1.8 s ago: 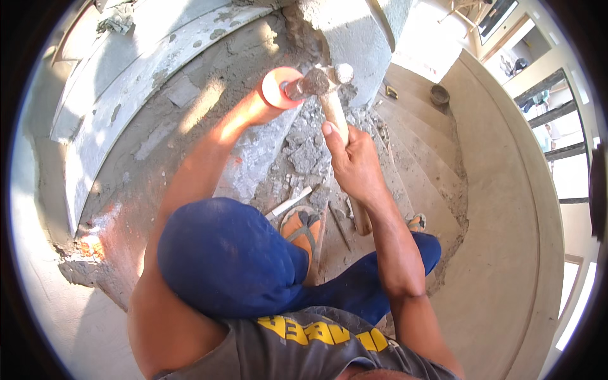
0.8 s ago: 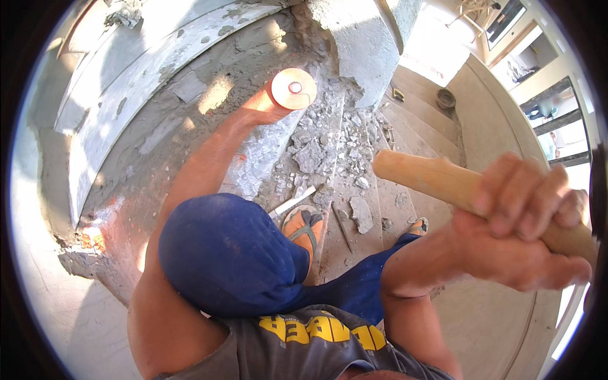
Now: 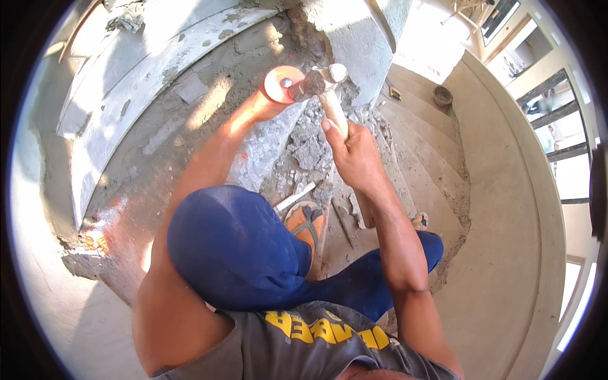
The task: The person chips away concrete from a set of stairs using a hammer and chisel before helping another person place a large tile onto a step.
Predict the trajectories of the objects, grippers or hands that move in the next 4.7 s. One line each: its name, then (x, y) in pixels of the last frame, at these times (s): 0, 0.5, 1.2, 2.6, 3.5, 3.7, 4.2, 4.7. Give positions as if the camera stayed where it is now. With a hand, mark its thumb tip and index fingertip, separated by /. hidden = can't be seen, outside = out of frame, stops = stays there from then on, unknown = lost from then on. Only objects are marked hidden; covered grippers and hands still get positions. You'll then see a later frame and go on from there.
wooden-handled ball-peen hammer: (335, 116) (457, 121) (495, 162) (512, 170) (341, 117) (491, 139) (369, 113) (332, 124)
chisel with orange hand guard: (284, 85) (288, 83) (282, 91) (291, 89) (295, 93) (296, 96) (297, 95) (290, 92)
left hand: (313, 92)/(312, 84) (309, 95)/(309, 82) (301, 97)/(296, 93) (311, 100)/(307, 90) (314, 108)/(315, 93) (309, 105)/(308, 90) (311, 102)/(311, 89) (313, 100)/(313, 87)
right hand: (335, 119)/(343, 137) (423, 115)/(399, 110) (517, 171)/(457, 165) (481, 141)/(458, 115) (333, 126)/(337, 145) (523, 117)/(463, 120) (362, 116)/(361, 139) (330, 126)/(338, 140)

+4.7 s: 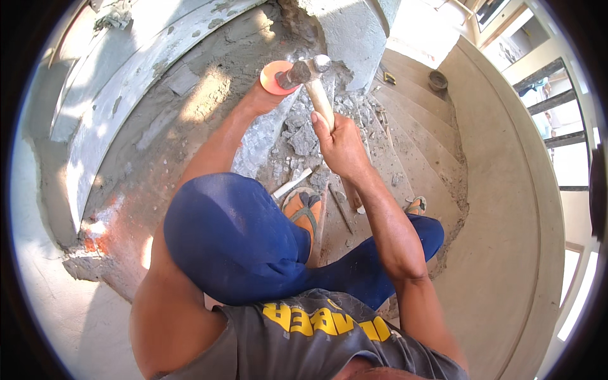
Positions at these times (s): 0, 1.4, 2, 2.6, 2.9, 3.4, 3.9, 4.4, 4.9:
wooden-handled ball-peen hammer: (324, 108) (397, 158) (324, 116) (323, 118) (526, 154) (352, 97) (318, 106) (488, 150) (544, 174)
chisel with orange hand guard: (278, 79) (263, 80) (276, 82) (274, 85) (274, 79) (277, 81) (279, 79) (278, 86) (274, 84)
left hand: (303, 86)/(302, 73) (283, 89)/(283, 76) (295, 91)/(295, 76) (302, 95)/(304, 84) (290, 90)/(288, 74) (296, 83)/(297, 70) (301, 86)/(301, 73) (294, 94)/(291, 77) (290, 94)/(287, 75)
right hand: (322, 111)/(331, 125) (398, 152)/(387, 174) (315, 129)/(323, 139) (312, 128)/(320, 139) (575, 146)/(504, 125) (346, 111)/(348, 137) (308, 117)/(320, 134) (530, 158)/(457, 128) unknown

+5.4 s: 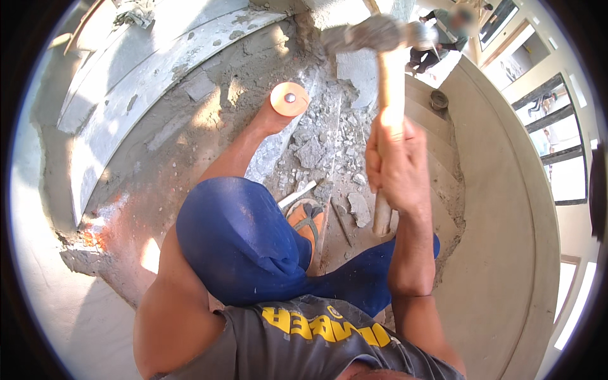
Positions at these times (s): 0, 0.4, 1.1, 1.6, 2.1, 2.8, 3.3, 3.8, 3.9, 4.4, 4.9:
wooden-handled ball-peen hammer: (391, 109) (333, 120) (403, 175) (311, 141) (399, 136) (307, 138) (345, 210) (342, 211) (342, 210) (364, 222) (423, 259)
chisel with orange hand guard: (289, 100) (291, 99) (256, 110) (261, 110) (262, 108) (265, 111) (248, 107) (256, 119) (261, 123) (281, 129) (372, 201)
left hand: (306, 108)/(304, 95) (308, 105)/(307, 95) (277, 106)/(273, 102) (282, 114)/(280, 98) (278, 113)/(275, 95) (289, 114)/(286, 102) (271, 106)/(267, 109) (282, 122)/(275, 124) (284, 128)/(279, 128) (290, 149)/(285, 113) (360, 216)/(357, 210)
right hand: (387, 111)/(377, 145) (325, 132)/(334, 144) (407, 178)/(387, 201) (305, 157)/(319, 164) (350, 147)/(342, 150) (304, 153)/(322, 162) (330, 217)/(338, 226) (328, 223)/(338, 224) (329, 221)/(339, 223) (354, 232)/(363, 230) (410, 251)/(421, 254)

